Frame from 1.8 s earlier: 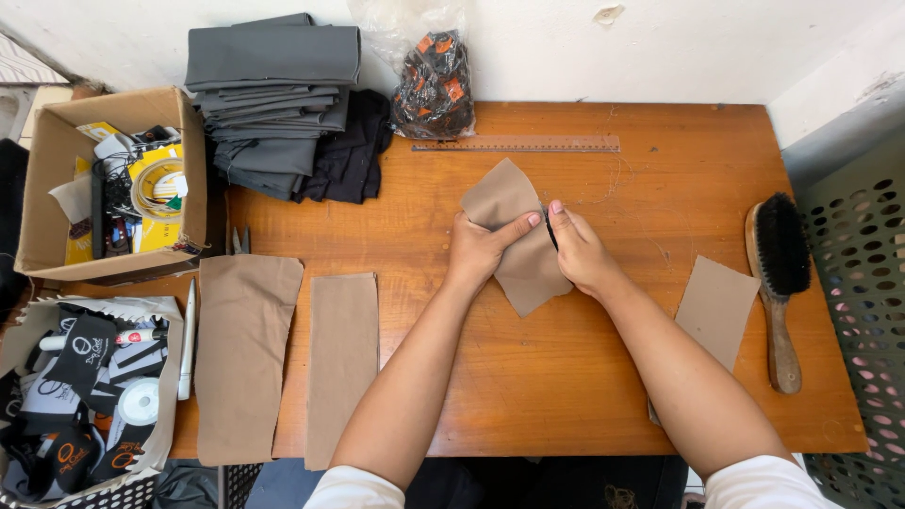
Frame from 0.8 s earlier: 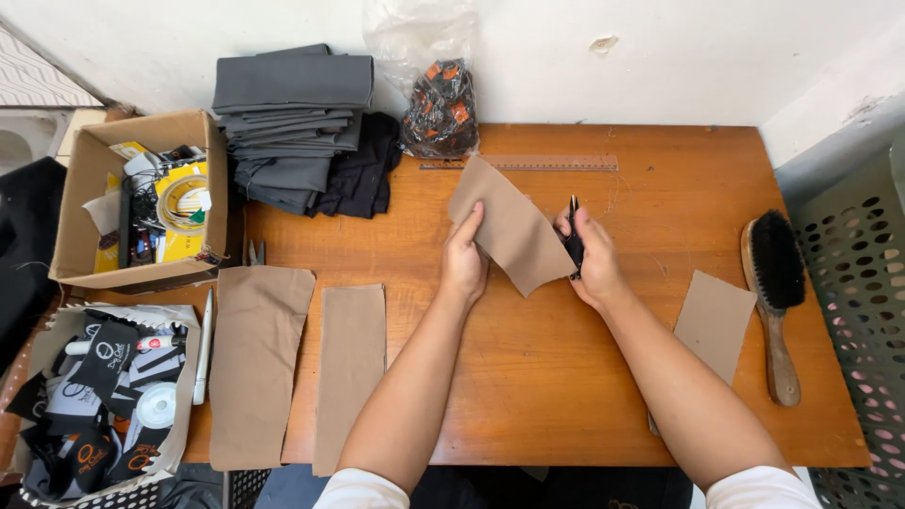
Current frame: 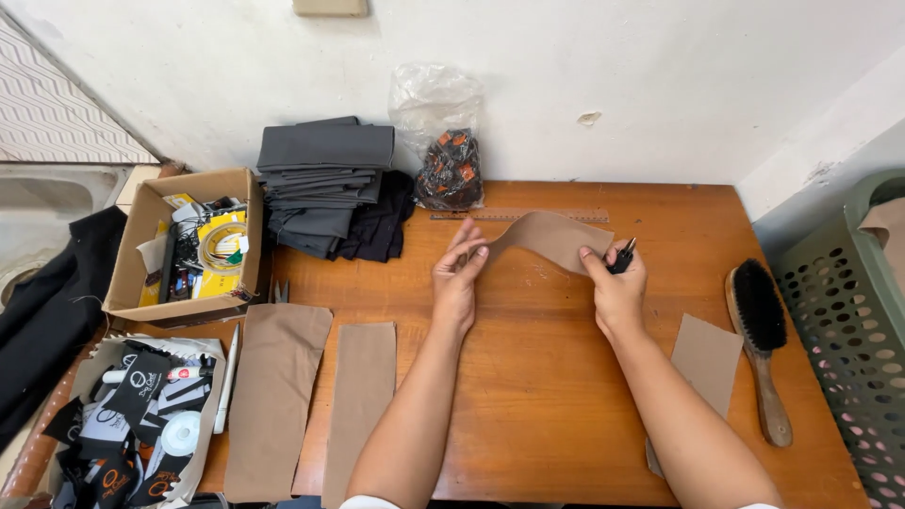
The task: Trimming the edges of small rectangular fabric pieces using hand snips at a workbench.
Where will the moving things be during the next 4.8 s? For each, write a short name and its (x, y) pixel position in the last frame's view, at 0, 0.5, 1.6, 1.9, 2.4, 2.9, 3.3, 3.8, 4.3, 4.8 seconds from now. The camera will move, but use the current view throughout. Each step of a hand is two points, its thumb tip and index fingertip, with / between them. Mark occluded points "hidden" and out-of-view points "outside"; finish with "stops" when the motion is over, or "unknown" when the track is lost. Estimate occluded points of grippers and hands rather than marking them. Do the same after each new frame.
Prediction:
tan rectangular fabric piece: (549, 236) (539, 260) (479, 476) outside outside outside outside (505, 501) (513, 496) (516, 494)
black hand snips: (622, 257) (635, 264) (728, 371) (764, 373) outside (609, 456) (559, 445) (743, 403) (727, 432) outside
wooden brush with black bristles: (756, 339) (756, 339) (707, 326) (746, 335) (547, 503) (553, 442) (505, 447) (673, 388) (708, 395) (625, 481)
tan fabric piece with folded corner: (699, 379) (699, 379) (699, 379) (699, 379) (699, 379) (699, 379) (699, 379) (699, 379) (688, 422) (768, 393)
left hand: (486, 248)/(484, 238) (491, 252)/(486, 244) outside outside outside outside outside outside outside outside
right hand: (585, 251)/(609, 262) (591, 249)/(620, 272) (702, 371)/(731, 367) (770, 399)/(778, 386) outside (577, 476)/(593, 473) (532, 462)/(558, 464) (705, 414)/(712, 425) (674, 463)/(721, 425) outside

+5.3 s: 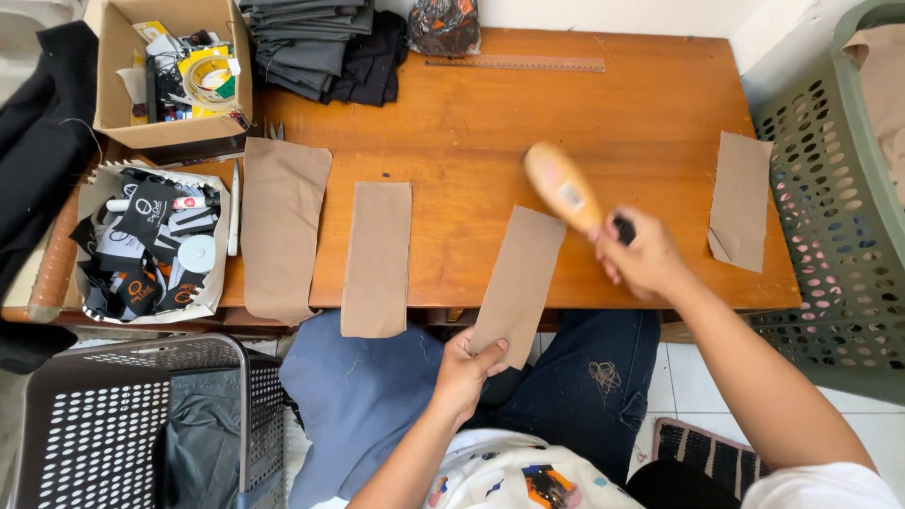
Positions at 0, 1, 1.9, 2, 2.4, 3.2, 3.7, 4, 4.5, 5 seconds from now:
tan rectangular fabric piece: (518, 286) (522, 274) (512, 283) (513, 286) (505, 300) (492, 352) (481, 343) (446, 355) (462, 378) (460, 371)
black hand snips: (624, 229) (627, 217) (651, 228) (648, 230) (568, 256) (602, 328) (572, 335) (536, 351) (513, 393) (506, 386)
wooden brush with black bristles: (578, 206) (591, 185) (631, 196) (624, 202) stops
left hand: (509, 338)/(505, 327) (495, 331)/(500, 321) (488, 332)/(488, 313) (488, 334)/(486, 313) (485, 351)/(478, 330) (447, 346)/(409, 324) (448, 364)/(476, 322) (470, 358)/(461, 340) (487, 366)/(468, 353) (486, 363)/(466, 351)
right hand: (596, 240)/(612, 241) (601, 219)/(612, 229) (628, 224)/(661, 228) (622, 226)/(661, 236) (540, 243)/(564, 249) (552, 339)/(593, 348) (522, 345)/(566, 350) (533, 356)/(528, 368) (508, 364)/(477, 384) (501, 358)/(462, 367)

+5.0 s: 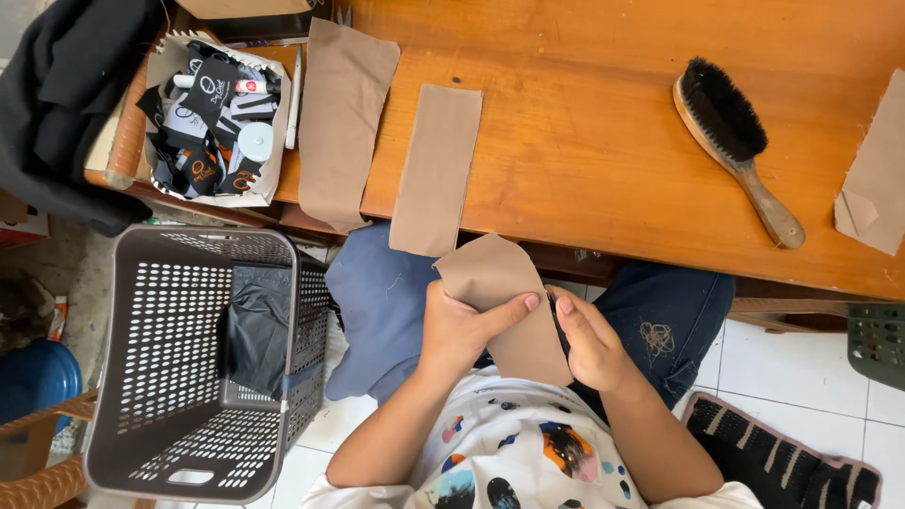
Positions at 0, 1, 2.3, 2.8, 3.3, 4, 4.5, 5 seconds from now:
tan rectangular fabric piece: (509, 301) (511, 298) (518, 297) (505, 260) (518, 263) (523, 279) (523, 273) (518, 273)
black hand snips: (559, 325) (556, 315) (564, 298) (600, 281) (618, 266) (618, 282) (621, 274) (606, 279)
left hand: (541, 298)/(519, 282) (542, 295)/(521, 282) (534, 275)/(523, 262) (453, 264)/(488, 215) (481, 262)/(506, 235) (514, 279)/(526, 240) (516, 275)/(515, 225) (519, 278)/(501, 223)
right hand: (559, 295)/(513, 297) (558, 295)/(518, 305) (577, 269)/(531, 282) (569, 290)/(562, 281) (603, 261)/(581, 266) (581, 282)/(578, 280) (587, 265)/(579, 266) (572, 273)/(567, 278)

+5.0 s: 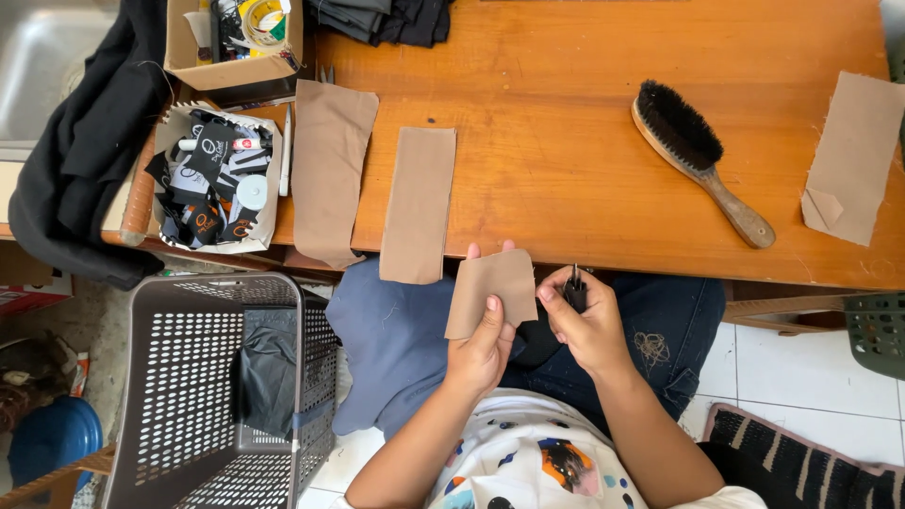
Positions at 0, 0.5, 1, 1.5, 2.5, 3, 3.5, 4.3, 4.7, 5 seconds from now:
tan rectangular fabric piece: (491, 293) (494, 296) (501, 298) (508, 302) (491, 293) (489, 289) (480, 289) stops
left hand: (492, 298)/(472, 248) (497, 299)/(484, 250) (503, 301)/(494, 252) (508, 305)/(502, 256) (488, 299)/(470, 251) (512, 304)/(459, 247) (504, 300)/(444, 247) (514, 302)/(444, 243) (516, 304)/(445, 250) (510, 300)/(441, 249)
right hand: (542, 289)/(539, 294) (557, 287)/(543, 286) (546, 284)/(549, 285) (553, 281)/(550, 276) (552, 275)/(545, 284) (528, 295)/(530, 294) (537, 292)/(534, 291) (542, 277)/(535, 284) (525, 298)/(527, 291) (531, 294)/(530, 290)

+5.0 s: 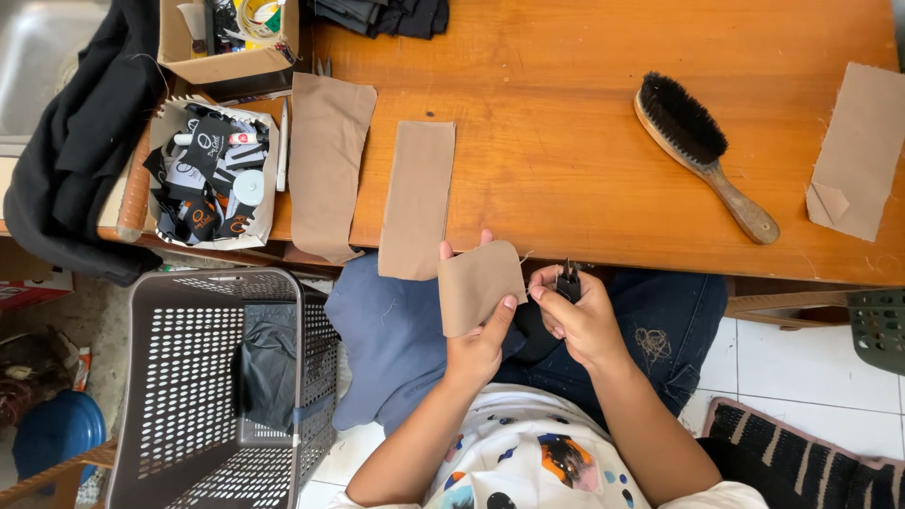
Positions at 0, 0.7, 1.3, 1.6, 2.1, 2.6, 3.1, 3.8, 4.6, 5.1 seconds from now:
tan rectangular fabric piece: (481, 286) (473, 283) (497, 291) (499, 292) (499, 292) (489, 287) (488, 287) (472, 284) (487, 290) (485, 290)
black hand snips: (568, 284) (590, 276) (581, 281) (585, 278) (577, 281) (583, 279) (569, 286) (563, 313) (575, 284) (591, 282)
left hand: (511, 296)/(441, 245) (504, 295)/(430, 241) (505, 295)/(480, 248) (506, 296)/(481, 248) (519, 300)/(481, 248) (504, 293)/(463, 247) (515, 295)/(458, 245) (492, 285)/(437, 245) (510, 293)/(472, 249) (502, 290)/(465, 249)
right hand: (532, 290)/(532, 286) (564, 270)/(552, 277) (544, 278)/(543, 277) (549, 273)/(546, 271) (538, 284)/(539, 281) (544, 286)/(544, 280) (528, 291)/(532, 287) (530, 318)/(533, 331) (536, 287)/(538, 283) (552, 287)/(556, 291)

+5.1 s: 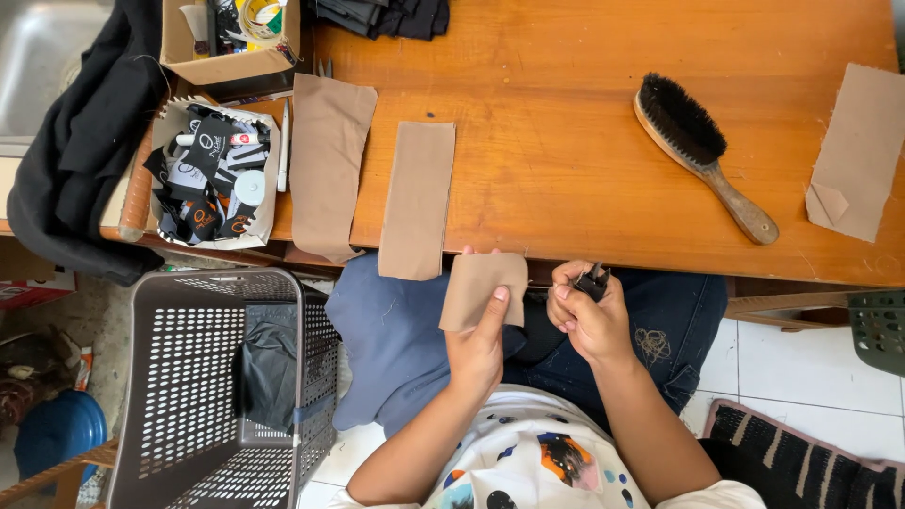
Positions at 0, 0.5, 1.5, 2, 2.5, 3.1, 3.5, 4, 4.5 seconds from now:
tan rectangular fabric piece: (485, 290) (489, 293) (481, 287) (473, 292) (476, 293) (467, 292) (463, 291) (445, 286) (466, 294)
black hand snips: (591, 283) (578, 287) (550, 310) (556, 297) (540, 303) (561, 295) (551, 300) (548, 330) (535, 313)
left hand: (502, 291)/(465, 249) (516, 297)/(484, 255) (505, 290)/(470, 248) (495, 290)/(451, 253) (512, 293)/(457, 248) (492, 290)/(442, 250) (493, 289)/(438, 250) (465, 278)/(416, 248) (482, 293)/(435, 256)
right hand: (552, 287)/(555, 292) (535, 287)/(537, 275) (522, 309)/(529, 325) (518, 305)/(515, 289) (507, 301)/(508, 302) (533, 287)/(532, 308) (514, 305)/(518, 292) (517, 333)/(521, 346) (496, 307)/(505, 314)

